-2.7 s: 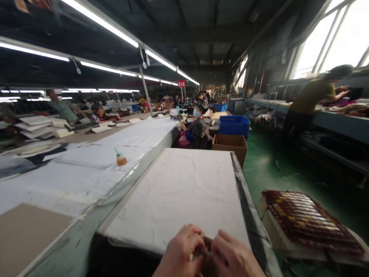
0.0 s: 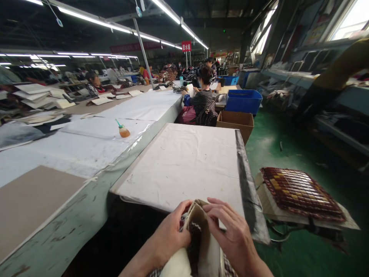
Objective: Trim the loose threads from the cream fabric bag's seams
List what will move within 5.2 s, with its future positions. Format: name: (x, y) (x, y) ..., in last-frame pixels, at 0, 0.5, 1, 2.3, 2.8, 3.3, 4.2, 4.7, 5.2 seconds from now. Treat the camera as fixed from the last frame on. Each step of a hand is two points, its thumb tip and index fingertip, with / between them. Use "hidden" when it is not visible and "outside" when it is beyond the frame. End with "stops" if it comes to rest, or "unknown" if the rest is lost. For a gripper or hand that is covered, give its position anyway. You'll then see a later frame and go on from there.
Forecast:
cream and checkered fabric bag: (199, 248) (204, 245) (204, 243) (189, 260) (187, 254) (196, 247) (209, 233) (211, 231) (211, 228)
left hand: (191, 235)/(199, 203) (188, 237)/(198, 203) (190, 236)/(197, 203) (182, 259)/(188, 230) (178, 231)/(199, 219) (192, 230)/(200, 223) (202, 204)/(206, 207) (206, 203)/(211, 207) (208, 203)/(215, 206)
right hand: (213, 217)/(208, 219) (215, 212)/(214, 216) (216, 211)/(213, 214) (206, 208)/(195, 196) (212, 214)/(200, 211) (220, 215)/(210, 218) (218, 207)/(207, 206) (218, 207)/(212, 209) (216, 202)/(211, 204)

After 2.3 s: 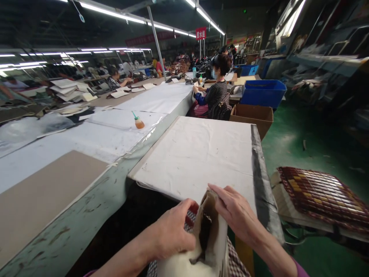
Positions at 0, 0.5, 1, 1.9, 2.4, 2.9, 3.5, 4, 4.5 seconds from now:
cream and checkered fabric bag: (201, 245) (199, 239) (208, 234) (221, 223) (223, 222) (223, 219) (221, 215) (221, 219) (225, 195)
left hand: (194, 243)/(200, 218) (191, 217)/(211, 209) (204, 218)/(213, 213) (215, 195)/(219, 198) (218, 195)/(225, 199) (222, 195)/(228, 199) (218, 189)/(221, 193) (217, 191)/(222, 196) unknown
right hand: (218, 199)/(208, 187) (224, 205)/(212, 201) (233, 207)/(223, 209) (231, 200)/(220, 197) (231, 200)/(224, 201) (229, 195)/(223, 197) (230, 197)/(227, 200) (232, 196)/(227, 200) (235, 194)/(233, 197)

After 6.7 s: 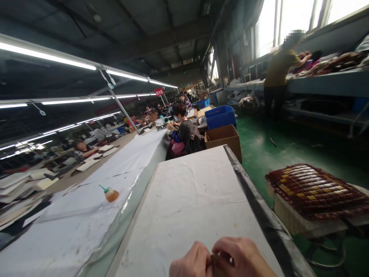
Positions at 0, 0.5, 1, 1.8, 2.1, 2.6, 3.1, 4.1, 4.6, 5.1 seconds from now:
cream and checkered fabric bag: (214, 269) (217, 275) outside outside outside outside outside outside outside outside
right hand: (221, 261)/(213, 258) (217, 262)/(216, 266) (222, 263)/(221, 270) (220, 270)/(219, 276) (223, 273)/outside (227, 271)/outside outside/(230, 275) outside/(221, 276) outside outside

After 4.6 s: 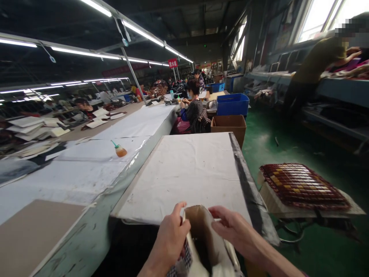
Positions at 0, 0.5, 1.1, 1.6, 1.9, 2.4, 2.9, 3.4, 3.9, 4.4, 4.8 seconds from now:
cream and checkered fabric bag: (205, 248) (207, 253) (212, 248) (199, 254) (199, 252) (201, 255) (207, 256) (208, 252) (207, 252) (196, 253) (194, 261)
left hand: (184, 222)/(188, 206) (199, 210)/(204, 211) (198, 211)/(198, 218) (179, 223)/(181, 221) (185, 221)/(186, 219) (187, 218)/(188, 222) (189, 227)/(192, 229) (189, 219)/(190, 221) (188, 218)/(190, 222) (188, 231)/(187, 216) (186, 225)/(188, 230)
right hand: (213, 225)/(206, 213) (218, 223)/(206, 217) (229, 234)/(236, 246) (213, 230)/(210, 235) (213, 232)/(209, 238) (215, 235)/(212, 241) (218, 230)/(213, 234) (217, 232)/(208, 227) (215, 229)/(212, 239) (196, 226)/(203, 236) (195, 228)/(201, 237)

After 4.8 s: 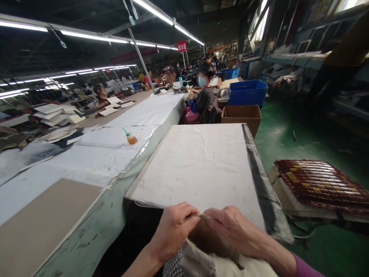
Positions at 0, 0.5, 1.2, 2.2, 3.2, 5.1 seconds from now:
cream and checkered fabric bag: (208, 252) (208, 248) (216, 241) (222, 238) (217, 249) (215, 227)
left hand: (198, 217)/(201, 222) (193, 217)/(193, 222) (199, 215)/(196, 216) (205, 210)/(197, 215) (202, 217)/(197, 219) (195, 214)/(199, 220)
right hand: (208, 221)/(214, 229) (210, 218)/(217, 227) (212, 217)/(206, 216) (214, 215)/(210, 208) (217, 214)/(215, 219) (213, 214)/(208, 213)

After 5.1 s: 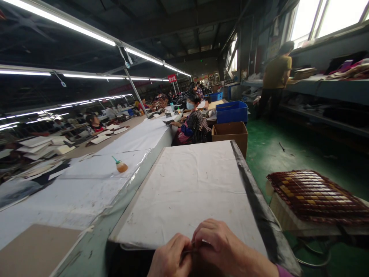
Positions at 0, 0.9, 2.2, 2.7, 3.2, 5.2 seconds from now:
cream and checkered fabric bag: (205, 265) outside (206, 249) (210, 256) (210, 268) outside
left hand: (182, 251)/(188, 259) (183, 265)/(183, 268) (194, 220)/(195, 219) (196, 220)/(198, 226) (194, 228)/(197, 233) unknown
right hand: (203, 248)/(196, 247) (191, 258)/(197, 246) (208, 223)/(204, 225) (211, 225)/(207, 226) (211, 230)/(206, 231) (276, 261)/(271, 257)

